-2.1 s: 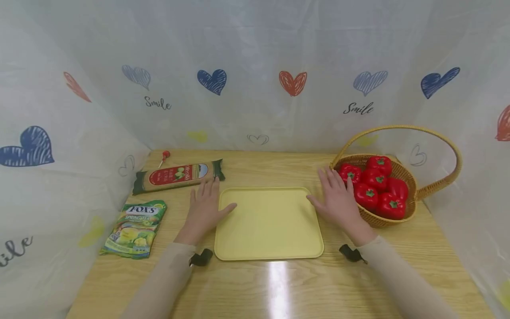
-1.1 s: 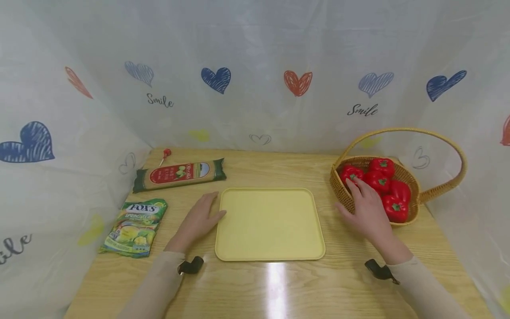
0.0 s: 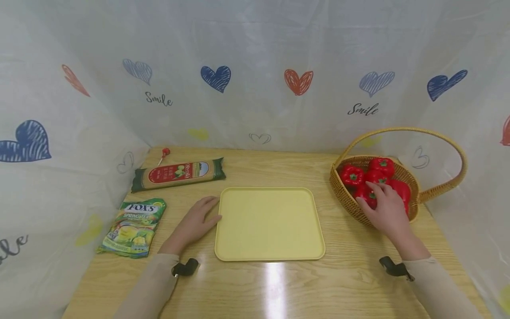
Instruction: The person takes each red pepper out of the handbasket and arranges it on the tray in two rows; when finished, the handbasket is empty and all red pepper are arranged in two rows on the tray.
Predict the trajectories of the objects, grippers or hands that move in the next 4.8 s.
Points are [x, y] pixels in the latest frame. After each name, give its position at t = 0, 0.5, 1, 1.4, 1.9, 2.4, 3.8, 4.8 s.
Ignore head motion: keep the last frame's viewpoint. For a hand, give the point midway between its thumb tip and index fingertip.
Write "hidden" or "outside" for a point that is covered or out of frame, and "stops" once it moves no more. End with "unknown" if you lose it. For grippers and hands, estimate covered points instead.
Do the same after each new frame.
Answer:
red bell pepper: [366, 196] [366, 196] [366, 196] [368, 195] [369, 194] [367, 193] [369, 189] [353, 190]
right hand: [363, 193] [363, 193] [364, 194] [365, 193] [366, 192] [363, 192] [363, 185] [346, 188]

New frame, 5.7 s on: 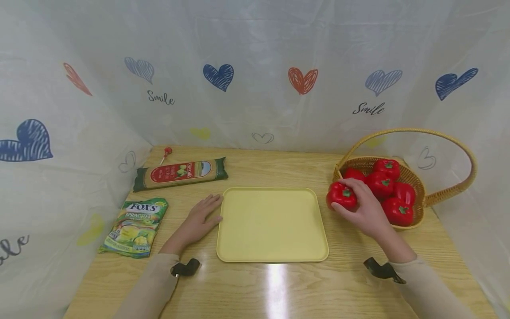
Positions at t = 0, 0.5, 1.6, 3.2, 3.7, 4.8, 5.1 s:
red bell pepper: [342, 196] [332, 197] [303, 198] [264, 197] [255, 195] [240, 192] [238, 193]
right hand: [335, 195] [325, 196] [296, 197] [256, 196] [246, 195] [231, 191] [229, 192]

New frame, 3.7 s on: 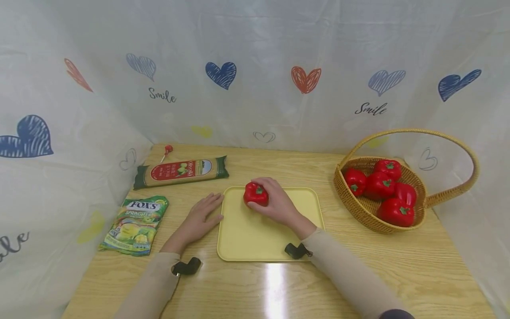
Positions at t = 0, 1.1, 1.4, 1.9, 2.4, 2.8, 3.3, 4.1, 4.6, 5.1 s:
red bell pepper: [256, 194] [241, 191] stops
right hand: [247, 194] [232, 190] [230, 191] unknown

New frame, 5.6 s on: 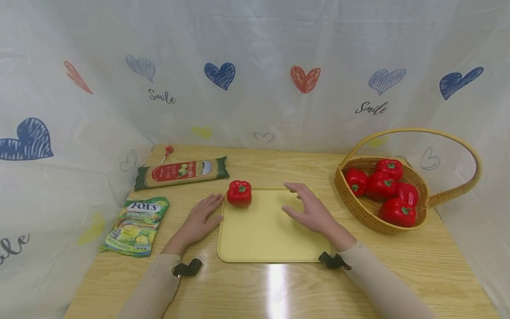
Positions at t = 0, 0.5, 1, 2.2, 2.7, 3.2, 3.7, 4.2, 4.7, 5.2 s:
red bell pepper: [398, 213] [398, 213] [398, 213] [398, 213] [398, 213] [398, 213] [398, 213] [398, 213] [395, 210] [383, 206]
right hand: [282, 197] [293, 198] [306, 198] [345, 199] [363, 196] [378, 196] [389, 199] [396, 205] [393, 208] [381, 203]

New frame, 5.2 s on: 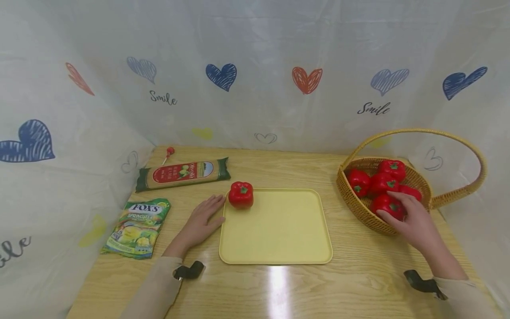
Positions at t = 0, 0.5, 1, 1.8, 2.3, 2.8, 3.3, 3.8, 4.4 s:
red bell pepper: [386, 207] [382, 205] [381, 204] [382, 203] [383, 201] [382, 199] [380, 197] [373, 198] [361, 201]
right hand: [384, 205] [379, 204] [379, 203] [380, 201] [383, 198] [383, 194] [379, 192] [370, 195] [357, 198]

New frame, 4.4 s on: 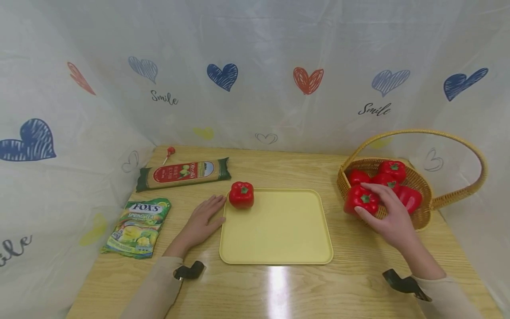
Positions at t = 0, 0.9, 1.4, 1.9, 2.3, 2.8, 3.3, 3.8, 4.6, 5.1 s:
red bell pepper: [362, 201] [342, 202] [328, 203] [317, 203] [309, 202] [301, 200] [292, 199] [284, 196] [278, 194] [278, 194]
right hand: [358, 199] [338, 201] [325, 202] [312, 201] [304, 201] [295, 199] [286, 197] [278, 195] [272, 192] [272, 192]

